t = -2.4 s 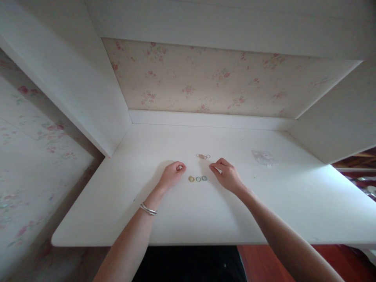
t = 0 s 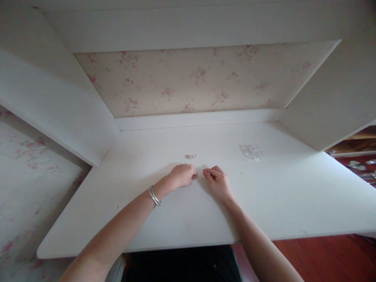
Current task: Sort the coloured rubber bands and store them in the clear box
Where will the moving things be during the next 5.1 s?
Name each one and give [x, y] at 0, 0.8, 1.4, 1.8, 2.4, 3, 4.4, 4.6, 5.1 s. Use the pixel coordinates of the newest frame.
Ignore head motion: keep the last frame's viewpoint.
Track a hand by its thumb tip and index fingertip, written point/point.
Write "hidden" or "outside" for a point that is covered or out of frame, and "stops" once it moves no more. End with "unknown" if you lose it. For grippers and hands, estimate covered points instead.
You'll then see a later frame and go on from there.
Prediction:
orange rubber band: hidden hidden hidden hidden [186, 156] [186, 157] [193, 181] stops
left hand: [194, 177]/[197, 181] [181, 173]/[188, 175] [181, 176]/[188, 178] [180, 172]/[186, 175] [157, 169]/[163, 170] [157, 169]/[162, 168] [157, 170]/[162, 169] [157, 170]/[162, 169] [160, 169]/[165, 168]
right hand: [206, 172]/[202, 173] [202, 178]/[199, 180] [198, 182]/[195, 182] [200, 182]/[195, 182] [196, 182]/[192, 181] [190, 162]/[188, 160] [195, 182]/[192, 182] [195, 182]/[191, 182] [206, 169]/[205, 169]

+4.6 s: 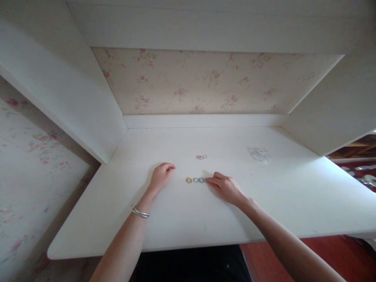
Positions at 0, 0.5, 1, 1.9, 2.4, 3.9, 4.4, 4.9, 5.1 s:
pink rubber band: [198, 157] [198, 157] [201, 157] [207, 172] [211, 179] [206, 180] [206, 180] hidden hidden
red rubber band: hidden hidden hidden [204, 158] [204, 158] [200, 159] [208, 174] [207, 180] [207, 179]
left hand: [171, 169]/[175, 168] [174, 168]/[177, 168] [199, 159]/[200, 159] [206, 172]/[206, 174] [210, 179]/[211, 182] [185, 171]/[186, 172] stops
right hand: [211, 182]/[205, 182] [222, 169]/[219, 169] [227, 168]/[223, 168] [227, 168]/[223, 169] [227, 168]/[222, 169] [201, 159]/[199, 162] [212, 176]/[208, 176] [211, 183]/[206, 181] [211, 183]/[206, 181]

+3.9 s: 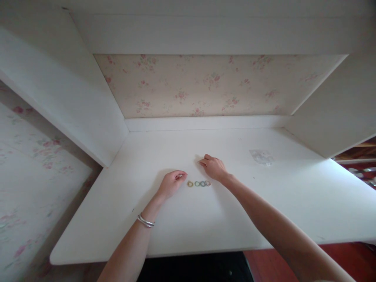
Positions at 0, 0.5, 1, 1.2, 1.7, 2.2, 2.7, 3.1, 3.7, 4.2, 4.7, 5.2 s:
red rubber band: [201, 162] [210, 178] [208, 184] [208, 183] [209, 183] [209, 183] hidden hidden hidden hidden hidden hidden
light pink rubber band: hidden [199, 163] [199, 163] [199, 163] [199, 163] [196, 167] [210, 184] [210, 184] [209, 184] [209, 184] hidden hidden
dark pink rubber band: hidden [202, 165] [202, 165] [202, 165] [202, 165] [202, 165] [202, 165] [202, 165] [202, 165] [202, 165] [207, 168] [211, 184]
left hand: [186, 175]/[187, 176] [186, 176]/[187, 176] [186, 175]/[187, 176] [187, 175]/[187, 175] [197, 168]/[198, 166] [197, 167]/[197, 170] [211, 184]/[212, 186] [210, 183]/[212, 185] [193, 171]/[193, 172] [185, 175]/[185, 175] stops
right hand: [202, 163]/[200, 165] [213, 180]/[209, 179] [213, 187]/[207, 185] [213, 188]/[207, 185] [229, 173]/[224, 174] [230, 172]/[225, 173] [230, 172]/[224, 173] [229, 172]/[224, 172] [228, 174]/[223, 174] [215, 177]/[212, 176] [208, 168]/[207, 171] [216, 186]/[211, 186]

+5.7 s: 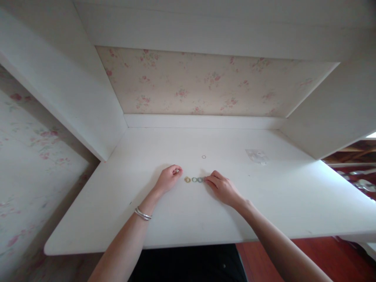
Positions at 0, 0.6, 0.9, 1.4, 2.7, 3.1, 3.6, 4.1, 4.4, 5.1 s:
purple rubber band: [204, 157] [204, 157] [205, 156] [209, 165] [205, 178] stops
right hand: [209, 180]/[204, 181] [211, 172]/[207, 173] [207, 162]/[204, 157] [210, 165]/[210, 168] [209, 179]/[207, 180] [220, 176]/[217, 178] [229, 176]/[226, 176] [228, 179]/[224, 178] [212, 185]/[207, 181] [210, 181]/[206, 179]

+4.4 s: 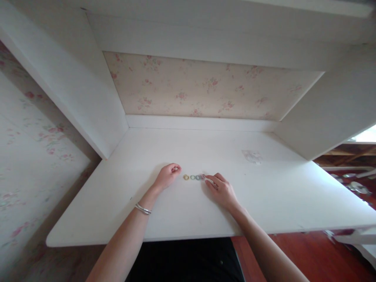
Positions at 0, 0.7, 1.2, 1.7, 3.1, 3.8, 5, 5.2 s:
clear plastic compartment box: [253, 157] [253, 157] [253, 157] [253, 157] [253, 157] [251, 157] [169, 156] [170, 157]
clear plastic lid: [252, 155] [252, 155] [252, 155] [252, 155] [252, 155] [251, 155] [169, 153] [171, 154]
left hand: [181, 170]/[181, 171] [182, 169]/[182, 171] [181, 170]/[182, 171] [181, 170]/[182, 171] [182, 169]/[182, 170] [182, 169]/[182, 171] [171, 157]/[175, 153] [172, 158]/[177, 155]
right hand: [209, 182]/[205, 178] [208, 177]/[204, 176] [204, 178]/[200, 177] [202, 180]/[199, 179] [214, 173]/[211, 174] [248, 156]/[258, 152] [173, 156]/[171, 155] [176, 156]/[173, 157]

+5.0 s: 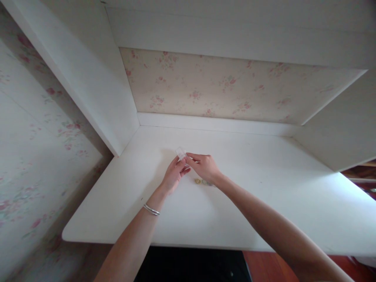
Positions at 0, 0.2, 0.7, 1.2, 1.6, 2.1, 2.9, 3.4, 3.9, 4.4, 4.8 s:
clear plastic compartment box: [183, 158] [184, 160] [188, 159] [188, 161] [186, 163] [192, 161] [198, 161] stops
clear plastic lid: [183, 155] [185, 156] [188, 156] [203, 150] [235, 151] [243, 162] [247, 167] stops
left hand: [185, 159]/[189, 155] [186, 161]/[190, 157] [190, 162]/[193, 158] [191, 166]/[187, 154] [189, 164]/[183, 154] [195, 166]/[186, 154] [199, 168]/[194, 154] [199, 168]/[195, 154] [197, 184]/[198, 180] [197, 182]/[198, 181] [196, 180]/[197, 182]
right hand: [187, 159]/[184, 157] [190, 158]/[186, 160] [192, 159]/[190, 164] [207, 151]/[203, 154] [246, 151]/[241, 154] [255, 163]/[250, 170] [257, 169]/[255, 170] [239, 181]/[236, 183] [217, 204]/[211, 207] [210, 189]/[207, 192] [204, 182]/[201, 183]

